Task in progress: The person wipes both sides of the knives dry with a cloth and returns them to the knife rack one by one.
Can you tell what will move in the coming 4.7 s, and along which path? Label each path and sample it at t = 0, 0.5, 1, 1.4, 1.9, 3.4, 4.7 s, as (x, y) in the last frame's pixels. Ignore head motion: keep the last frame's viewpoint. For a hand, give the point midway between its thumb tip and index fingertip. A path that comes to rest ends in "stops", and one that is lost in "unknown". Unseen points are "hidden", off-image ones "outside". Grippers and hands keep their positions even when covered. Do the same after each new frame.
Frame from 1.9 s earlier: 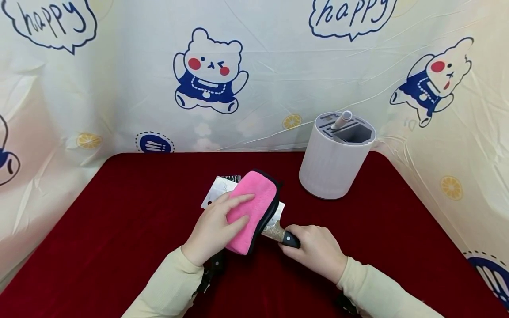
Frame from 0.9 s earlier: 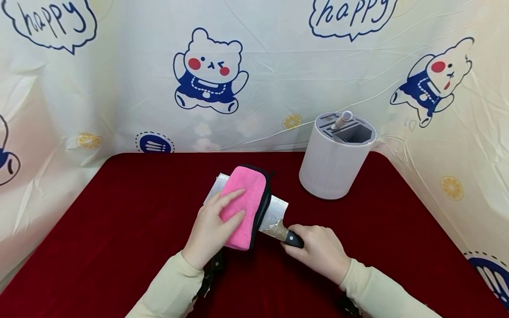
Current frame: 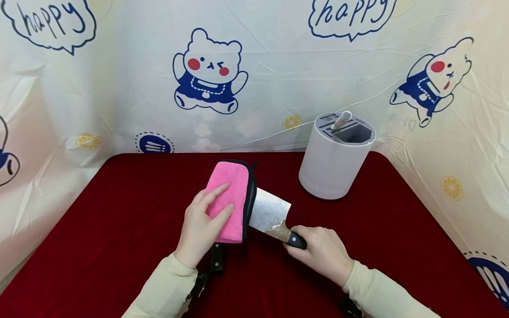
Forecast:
pink cloth with black trim: (229, 201) (211, 193) (212, 199) (204, 198) (198, 195) (221, 211) (236, 224)
plain steel cleaver with black handle: (263, 212) (265, 209) (269, 208) (273, 204) (275, 198) (257, 204) (247, 199)
left hand: (223, 195) (202, 185) (194, 185) (196, 192) (186, 187) (216, 198) (231, 210)
right hand: (283, 245) (287, 245) (288, 243) (291, 241) (292, 235) (289, 245) (281, 238)

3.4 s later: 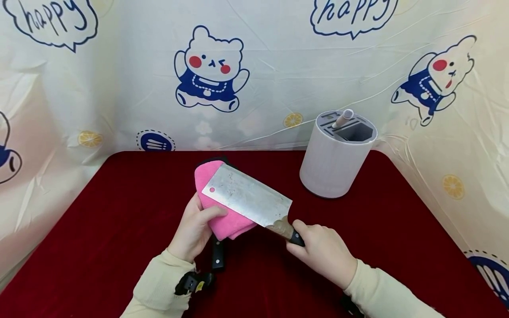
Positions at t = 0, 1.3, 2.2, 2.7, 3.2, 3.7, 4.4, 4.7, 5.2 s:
pink cloth with black trim: (222, 208) (237, 222) (246, 229) (249, 234) (249, 235) (246, 231) (240, 227) (233, 222) (226, 218)
plain steel cleaver with black handle: (258, 202) (248, 197) (239, 200) (235, 203) (236, 204) (239, 203) (246, 202) (249, 202) (255, 202)
left hand: (217, 195) (232, 208) (240, 220) (245, 227) (245, 225) (241, 224) (235, 220) (228, 214) (220, 207)
right hand: (289, 243) (282, 236) (279, 237) (275, 238) (277, 238) (280, 238) (285, 238) (288, 238) (292, 238)

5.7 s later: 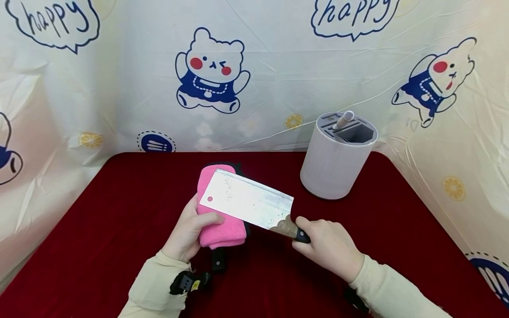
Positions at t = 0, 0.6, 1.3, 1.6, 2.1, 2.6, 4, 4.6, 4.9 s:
pink cloth with black trim: (220, 216) (225, 218) (238, 227) (242, 230) (246, 233) (248, 236) (248, 220) (245, 206) (244, 199)
plain steel cleaver with black handle: (257, 204) (255, 203) (247, 202) (244, 202) (242, 204) (239, 206) (266, 170) (270, 165) (270, 164)
left hand: (214, 205) (219, 207) (233, 217) (237, 222) (242, 229) (244, 234) (243, 218) (236, 201) (232, 192)
right hand: (295, 240) (294, 239) (285, 238) (283, 239) (280, 239) (279, 241) (270, 214) (264, 195) (261, 193)

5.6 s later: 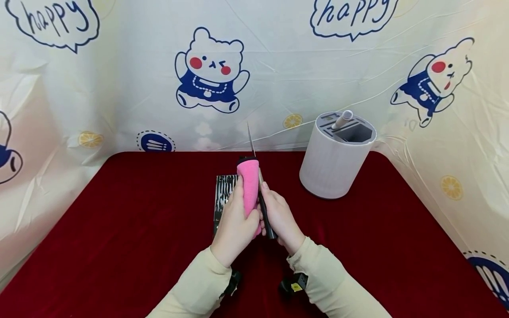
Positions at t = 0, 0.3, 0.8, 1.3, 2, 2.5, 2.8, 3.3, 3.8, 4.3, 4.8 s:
pink cloth with black trim: (250, 194) (253, 195) (264, 199) (274, 206) (270, 212) (256, 201) (254, 199) (261, 206) (273, 219) (279, 230) (274, 232)
plain steel cleaver with black handle: (254, 154) (256, 152) (265, 153) (276, 150) (271, 149) (259, 148) (259, 148) (265, 147) (276, 146) (280, 145) (282, 146)
left hand: (240, 189) (244, 194) (254, 203) (265, 212) (258, 206) (244, 195) (242, 194) (250, 201) (263, 214) (269, 224) (264, 223)
right hand: (252, 195) (252, 192) (259, 185) (270, 179) (268, 184) (256, 187) (254, 188) (262, 187) (268, 176) (273, 173) (273, 173)

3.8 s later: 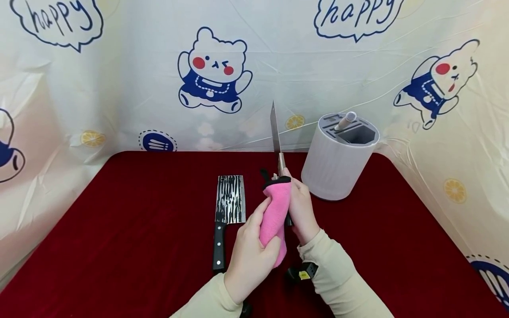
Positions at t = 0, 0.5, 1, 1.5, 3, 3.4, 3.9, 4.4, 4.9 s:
pink cloth with black trim: (275, 220) (281, 232) (276, 233) (270, 227) (256, 207) (255, 203) (253, 193) (254, 188) (256, 192)
plain steel cleaver with black handle: (278, 147) (283, 146) (284, 147) (288, 156) (282, 152) (270, 151) (272, 149) (273, 146) (262, 149)
left hand: (265, 215) (271, 225) (266, 224) (257, 217) (241, 199) (240, 194) (238, 187) (240, 183) (247, 185)
right hand: (271, 177) (275, 174) (275, 174) (272, 182) (275, 180) (269, 181) (268, 180) (268, 181) (263, 184)

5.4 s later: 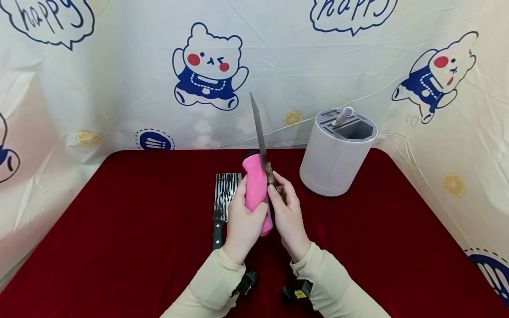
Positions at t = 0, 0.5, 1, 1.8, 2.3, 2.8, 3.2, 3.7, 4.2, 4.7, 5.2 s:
pink cloth with black trim: (257, 193) (267, 199) (281, 210) (280, 214) (272, 205) (267, 201) (278, 211) (285, 221) (283, 226) (258, 200) (231, 193)
plain steel cleaver with black handle: (262, 145) (277, 143) (293, 136) (295, 137) (288, 138) (283, 138) (294, 135) (301, 134) (300, 128) (306, 101) (330, 93)
left hand: (250, 185) (258, 192) (271, 202) (271, 204) (261, 195) (257, 191) (268, 202) (276, 212) (273, 217) (246, 193) (218, 188)
right hand: (264, 180) (275, 175) (290, 169) (291, 169) (282, 174) (278, 176) (289, 171) (296, 167) (298, 163) (326, 141) (369, 107)

